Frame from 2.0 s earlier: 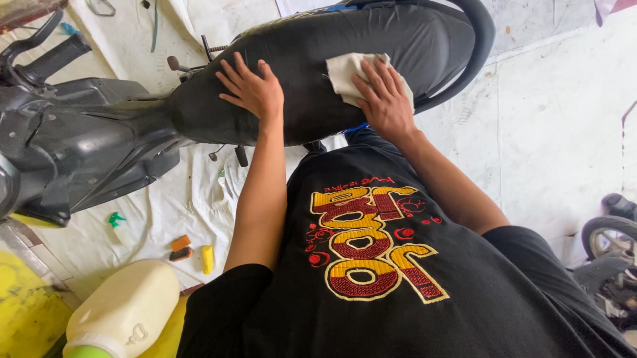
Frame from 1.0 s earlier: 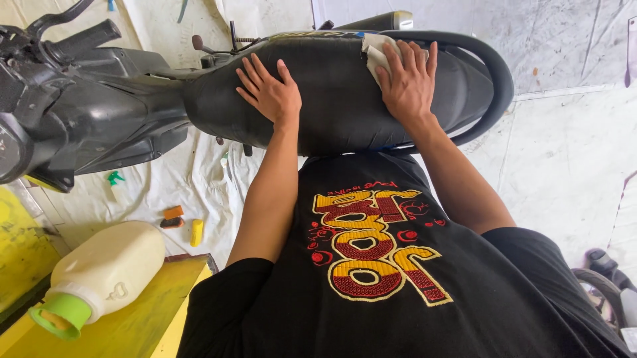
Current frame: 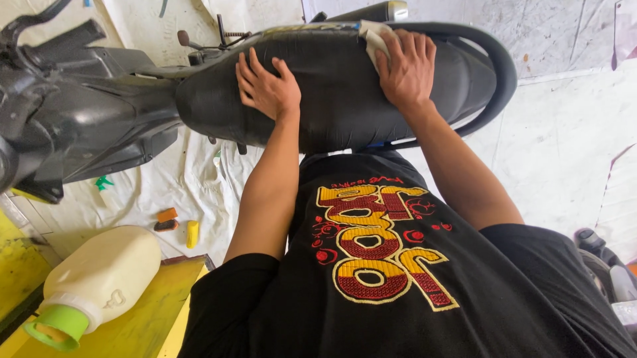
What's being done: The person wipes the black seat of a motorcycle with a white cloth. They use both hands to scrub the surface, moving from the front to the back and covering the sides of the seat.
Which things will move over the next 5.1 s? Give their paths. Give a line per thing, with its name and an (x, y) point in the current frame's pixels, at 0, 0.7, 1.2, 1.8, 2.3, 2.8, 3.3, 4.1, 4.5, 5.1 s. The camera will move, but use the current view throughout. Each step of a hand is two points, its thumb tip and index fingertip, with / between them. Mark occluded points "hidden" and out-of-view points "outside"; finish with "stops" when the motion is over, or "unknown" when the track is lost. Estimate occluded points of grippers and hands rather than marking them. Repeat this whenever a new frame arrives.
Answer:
white cloth: (384, 45) (365, 111) (311, 112) (278, 100) (262, 83) (260, 72) (255, 97) (357, 112) (391, 87) (382, 29)
left hand: (274, 60)/(250, 49) (227, 94)/(190, 97) (217, 75)/(182, 107) (225, 84)/(185, 110) (229, 95)/(192, 121) (228, 91)/(190, 117) (218, 83)/(184, 108) (213, 111)/(185, 111) (337, 61)/(317, 39) (343, 78)/(324, 49)
right hand: (378, 52)/(384, 32) (368, 125)/(363, 106) (313, 138)/(299, 111) (271, 131)/(259, 106) (248, 101)/(253, 85) (243, 79)/(249, 56) (254, 128)/(239, 103) (355, 132)/(345, 117) (371, 117)/(376, 85) (367, 28)/(378, 26)

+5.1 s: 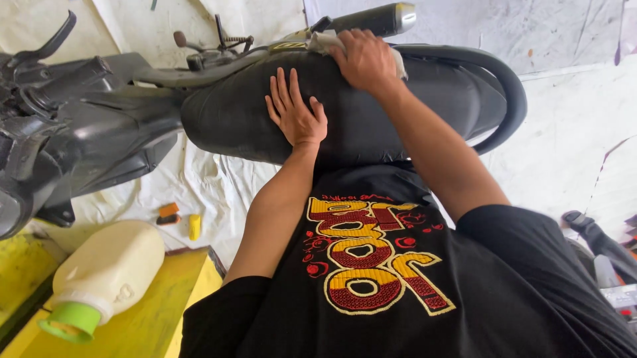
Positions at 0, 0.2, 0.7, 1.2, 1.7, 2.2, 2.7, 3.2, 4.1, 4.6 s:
white cloth: (348, 48) (327, 21) (347, 56) (357, 97) (356, 160) (401, 93) (388, 58) (394, 32) (411, 55) (381, 125)
left hand: (311, 97)/(290, 70) (312, 101)/(290, 73) (315, 99)/(294, 70) (309, 76)/(293, 55) (315, 67)/(297, 59) (322, 70)/(291, 55) (317, 87)/(290, 69) (318, 102)/(295, 81) (303, 89)/(280, 69) (318, 82)/(293, 61)
right hand: (333, 47)/(345, 44) (336, 20)/(345, 12) (336, 77)/(338, 62) (347, 127)/(342, 112) (365, 172)/(364, 158) (382, 120)/(395, 84) (373, 78)/(376, 39) (385, 14)/(383, 16) (407, 61)/(410, 48) (390, 133)/(388, 124)

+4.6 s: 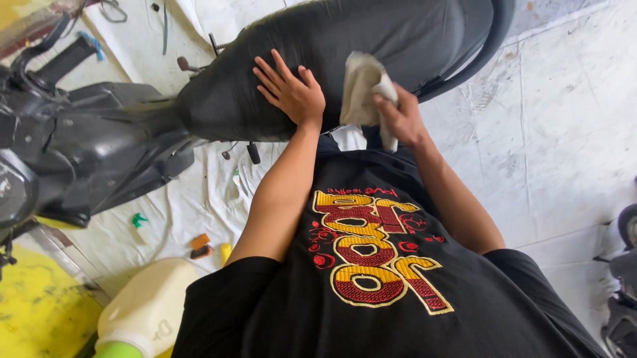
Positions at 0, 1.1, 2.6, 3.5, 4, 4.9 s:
white cloth: (366, 92) (431, 15) outside (335, 49) (222, 111) (233, 130)
left hand: (299, 65)/(272, 48) (309, 63)/(286, 41) (309, 61)/(281, 41) (307, 85)/(302, 73) (233, 98)/(232, 93) (220, 145)/(217, 131)
right hand: (377, 97)/(374, 90) (440, 30)/(431, 26) outside (353, 59)/(337, 30) outside outside

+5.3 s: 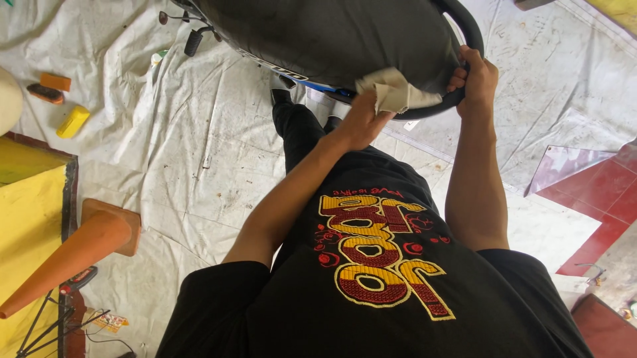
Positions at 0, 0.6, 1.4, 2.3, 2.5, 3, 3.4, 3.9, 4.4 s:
white cloth: (396, 92) outside outside outside (456, 5) (460, 74) (497, 64) (490, 46) outside
left hand: (393, 108)/(396, 102) (341, 6)/outside outside outside (458, 40)/(470, 4) (471, 57)/(467, 77) (440, 6)/(432, 22) outside outside
right hand: (467, 49)/(463, 60) (470, 58)/(465, 70) (478, 90)/(474, 96) (506, 118)/(535, 121) (510, 114)/(541, 114) (496, 83)/(488, 76) (519, 77)/(553, 74) (486, 23)/(518, 18) outside

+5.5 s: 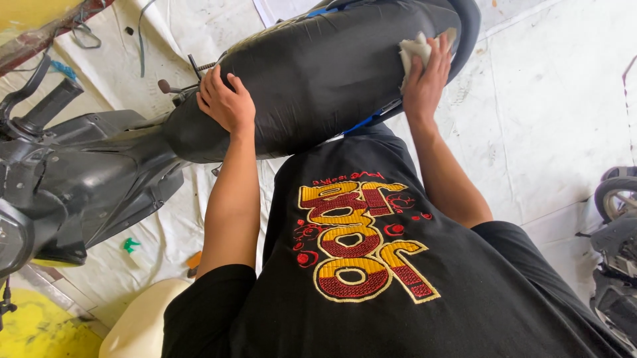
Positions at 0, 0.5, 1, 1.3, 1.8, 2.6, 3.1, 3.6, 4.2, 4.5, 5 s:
white cloth: (420, 55) (399, 37) (307, 59) (278, 57) (301, 38) (418, 27) (401, 33) (289, 57) (343, 31) (414, 14) (419, 29)
right hand: (416, 57)/(429, 39) (392, 33)/(401, 13) (279, 80)/(277, 49) (249, 77)/(245, 46) (277, 54)/(279, 25) (410, 36)/(423, 10) (391, 43)/(399, 14) (265, 77)/(255, 51) (323, 44)/(324, 18) (408, 25)/(414, 3) (419, 35)/(429, 12)

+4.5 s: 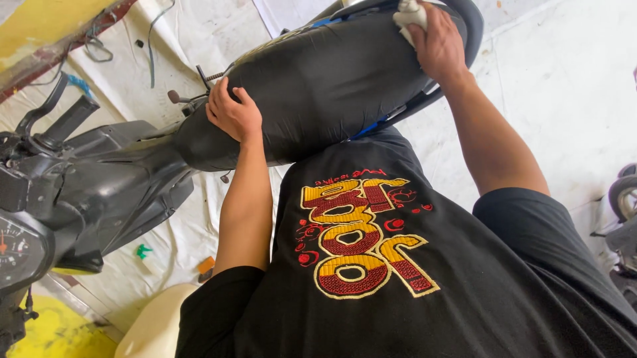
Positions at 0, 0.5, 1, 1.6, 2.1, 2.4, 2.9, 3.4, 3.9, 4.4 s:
white cloth: (413, 20) (419, 34) (359, 42) (249, 74) (369, 38) (403, 30) (406, 37) (328, 53) (229, 77) (232, 78)
left hand: (235, 88)/(225, 78) (231, 88)/(222, 79) (232, 91)/(223, 84) (228, 95)/(219, 87) (231, 90)/(224, 80) (231, 87)/(222, 79) (230, 90)/(221, 82) (185, 125)/(180, 125) (175, 121)/(181, 118) (175, 121)/(180, 116)
right hand: (408, 31)/(413, 9) (419, 39)/(429, 17) (336, 51)/(336, 28) (233, 91)/(225, 69) (352, 47)/(354, 24) (400, 39)/(406, 16) (405, 50)/(410, 28) (312, 64)/(307, 43) (206, 102)/(205, 82) (232, 97)/(221, 77)

